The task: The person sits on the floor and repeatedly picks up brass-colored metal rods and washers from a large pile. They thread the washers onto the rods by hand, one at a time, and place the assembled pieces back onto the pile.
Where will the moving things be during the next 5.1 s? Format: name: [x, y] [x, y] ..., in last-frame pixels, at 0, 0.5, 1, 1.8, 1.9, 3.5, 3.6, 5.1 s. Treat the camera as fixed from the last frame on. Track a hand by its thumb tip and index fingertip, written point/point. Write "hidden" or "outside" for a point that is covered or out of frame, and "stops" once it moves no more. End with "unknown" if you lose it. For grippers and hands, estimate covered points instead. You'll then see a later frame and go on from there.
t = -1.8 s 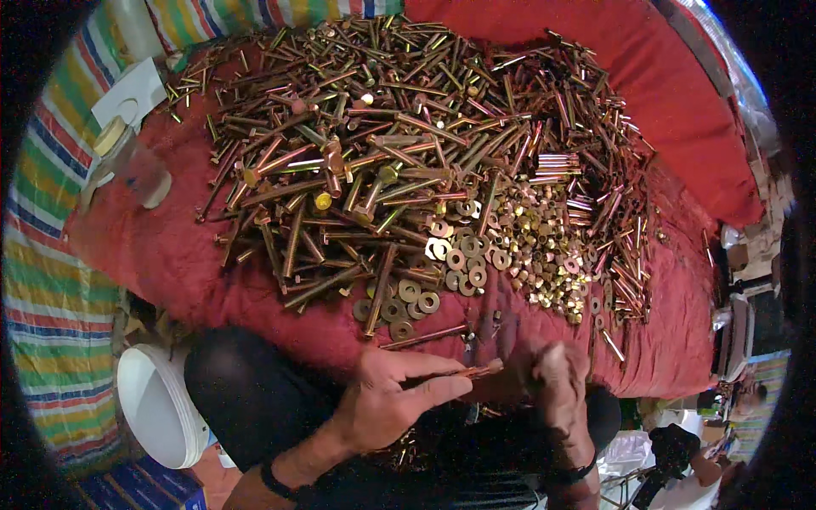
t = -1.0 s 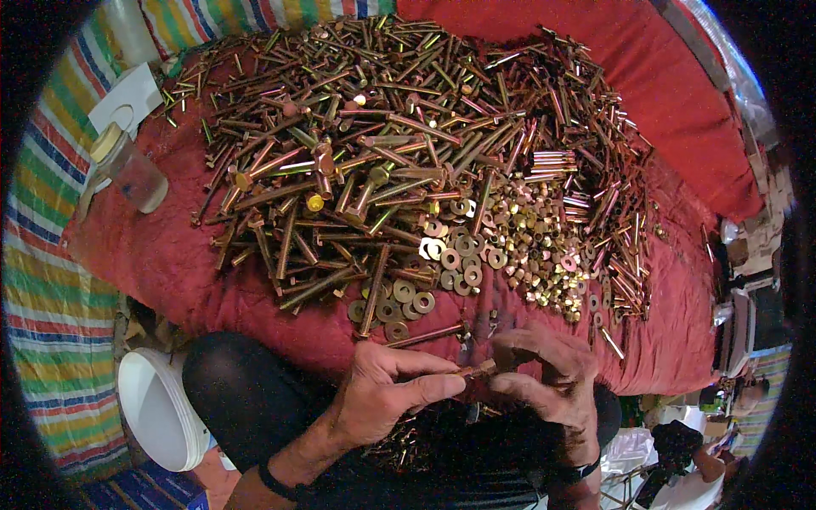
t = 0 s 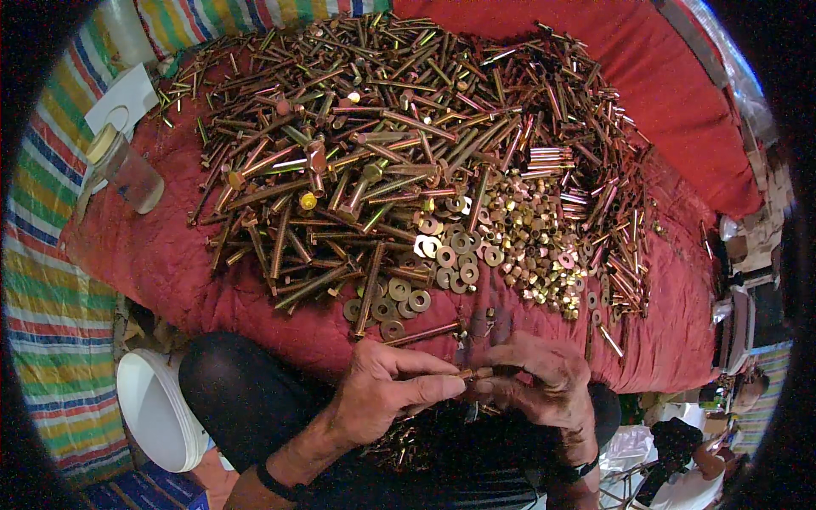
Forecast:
long brass bolt: [422, 335] [422, 335] [437, 321] [417, 341] [417, 341] [445, 349] [446, 349] [429, 349]
flat brass washer: hidden hidden hidden [480, 296] [479, 296] [455, 344] [457, 344] hidden
brass sleeve tube: hidden hidden hidden hidden hidden [521, 313] [523, 313] [450, 339]
left hand: [456, 383]/[457, 381] [470, 418]/[470, 404] [422, 335]/[432, 315] [419, 348]/[411, 338] [420, 346]/[412, 336] [430, 354]/[426, 348] [429, 354]/[426, 349] [439, 352]/[446, 342]
right hand: [483, 389]/[479, 365] [601, 329]/[616, 313] [638, 304]/[629, 292] [486, 298]/[490, 286] [488, 300]/[494, 289] [516, 302]/[509, 291] [512, 305]/[512, 288] [506, 311]/[509, 304]

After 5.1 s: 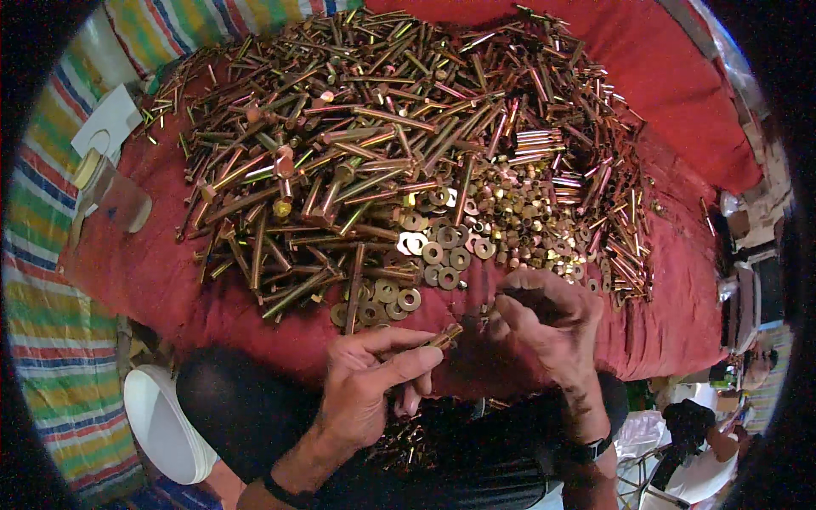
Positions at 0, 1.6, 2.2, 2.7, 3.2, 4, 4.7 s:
long brass bolt: [418, 351] [437, 371] [437, 374] [437, 375] [439, 375] hidden hidden
long brass bolt: [356, 288] [356, 288] [356, 288] [356, 288] [356, 288] [360, 281] [397, 357]
brass sleeve tube: [441, 339] [457, 365] [458, 369] [459, 370] [460, 370] hidden hidden
small brass cone nut: [486, 314] [480, 357] [482, 363] [481, 366] [480, 366] hidden hidden
left hand: [430, 353]/[438, 342] [447, 378]/[448, 366] [449, 380]/[452, 371] [451, 379]/[453, 377] [449, 383]/[449, 384] [354, 303]/[348, 279] [391, 345]/[404, 336]
right hand: [500, 306]/[503, 298] [502, 348]/[499, 341] [487, 367]/[495, 339] [481, 381]/[484, 351] [474, 391]/[484, 360] [599, 225]/[589, 201] [584, 226]/[575, 206]

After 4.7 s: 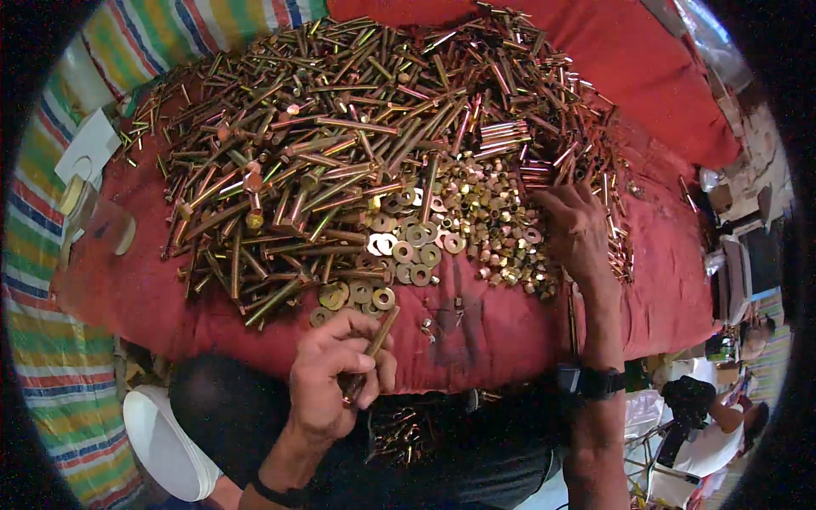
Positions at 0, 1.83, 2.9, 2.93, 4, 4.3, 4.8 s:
long brass bolt: [371, 353] [385, 340] [397, 345] [399, 344] [389, 351] [392, 353] [403, 365]
brass sleeve tube: hidden hidden [422, 325] [415, 332] [412, 336] [419, 344] [429, 358]
small brass cone nut: hidden hidden hidden hidden [463, 302] [451, 327] [450, 350]
left hand: [368, 344]/[382, 335] [399, 341]/[392, 323] [378, 333]/[386, 313] [376, 331]/[385, 308] [405, 348]/[410, 331] [412, 354]/[415, 347] [418, 366]/[421, 369]
right hand: [558, 213]/[546, 194] [454, 308]/[455, 279] [430, 330]/[422, 285] [414, 345]/[408, 296] [474, 304]/[472, 281] [455, 340]/[448, 311] [454, 369]/[443, 340]

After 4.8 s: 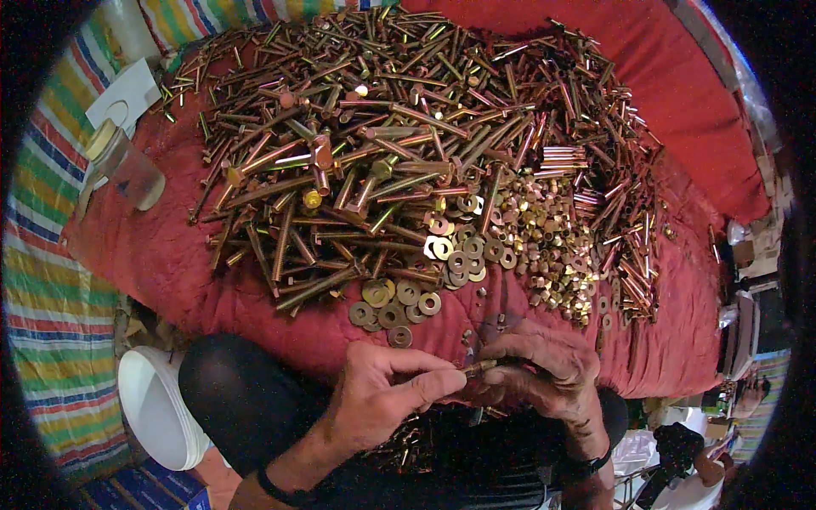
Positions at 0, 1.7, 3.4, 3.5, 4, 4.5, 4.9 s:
long brass bolt: [440, 374] [442, 377] [442, 383] [446, 387] [448, 375] [455, 379] [452, 381]
left hand: [456, 378]/[455, 379] [454, 375]/[459, 375] [467, 385]/[465, 371] [470, 388]/[466, 370] [456, 375]/[463, 376] [463, 380]/[469, 379] [463, 379]/[469, 384]
right hand: [487, 384]/[484, 354] [499, 380]/[490, 349] [492, 378]/[492, 355] [495, 369]/[499, 350] [504, 385]/[508, 340] [516, 366]/[511, 350] [497, 391]/[498, 363]

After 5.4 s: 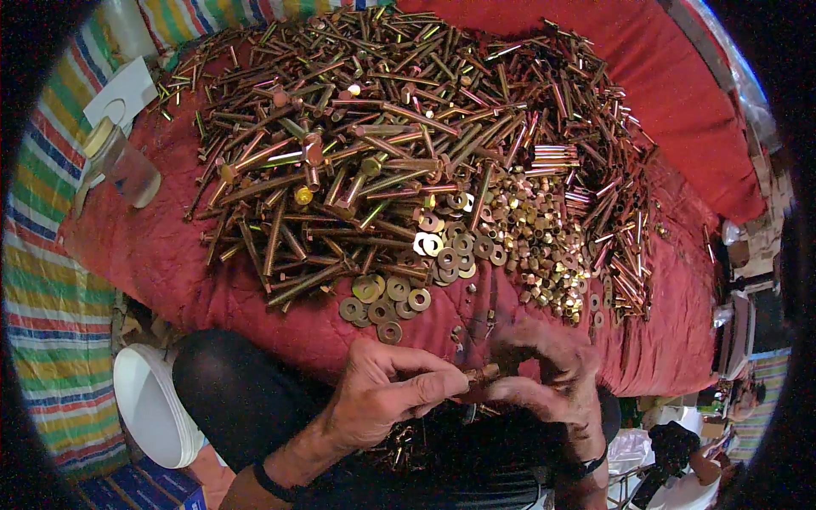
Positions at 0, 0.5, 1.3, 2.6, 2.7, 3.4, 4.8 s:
long brass bolt: hidden hidden hidden [376, 330] [376, 330] [426, 343] [436, 354]
left hand: [453, 378]/[461, 383] [454, 378]/[460, 385] [403, 306]/[421, 274] [374, 332]/[367, 325] [373, 333]/[367, 327] [425, 353]/[422, 354] [441, 357]/[453, 342]
right hand: [488, 387]/[493, 346] [484, 390]/[484, 358] [617, 243]/[615, 211] [440, 314]/[436, 294] [440, 314]/[437, 295] [462, 340]/[466, 326] [523, 293]/[526, 277]

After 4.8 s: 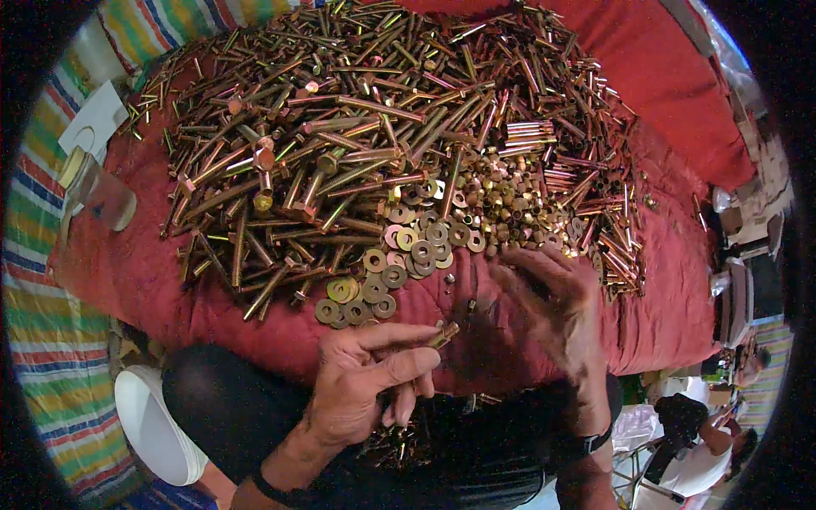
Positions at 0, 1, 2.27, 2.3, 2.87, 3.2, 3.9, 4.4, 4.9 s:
long brass bolt: [418, 351] [405, 361] [407, 373] [407, 373] [418, 365] [422, 374] [421, 372] [423, 374] [445, 407]
brass sleeve tube: [441, 337] [432, 351] [441, 368] [440, 366] [442, 358] [451, 367] [446, 365] [450, 368] [474, 407]
small brass cone nut: hidden [461, 341] [470, 358] [469, 357] [465, 349] [471, 360] [469, 356] [470, 361] [491, 407]
left hand: [422, 354]/[435, 336] [412, 353]/[420, 354] [429, 374]/[428, 373] [430, 373]/[428, 371] [429, 369]/[427, 367] [435, 375]/[433, 373] [432, 372]/[432, 375] [434, 374]/[430, 377] [464, 399]/[456, 388]
right hand: [505, 279]/[507, 262] [470, 357]/[460, 325] [478, 375]/[471, 341] [477, 373]/[471, 340] [493, 349]/[492, 327] [471, 377]/[467, 343] [474, 371]/[474, 340] [462, 385]/[466, 343] [507, 314]/[503, 302]

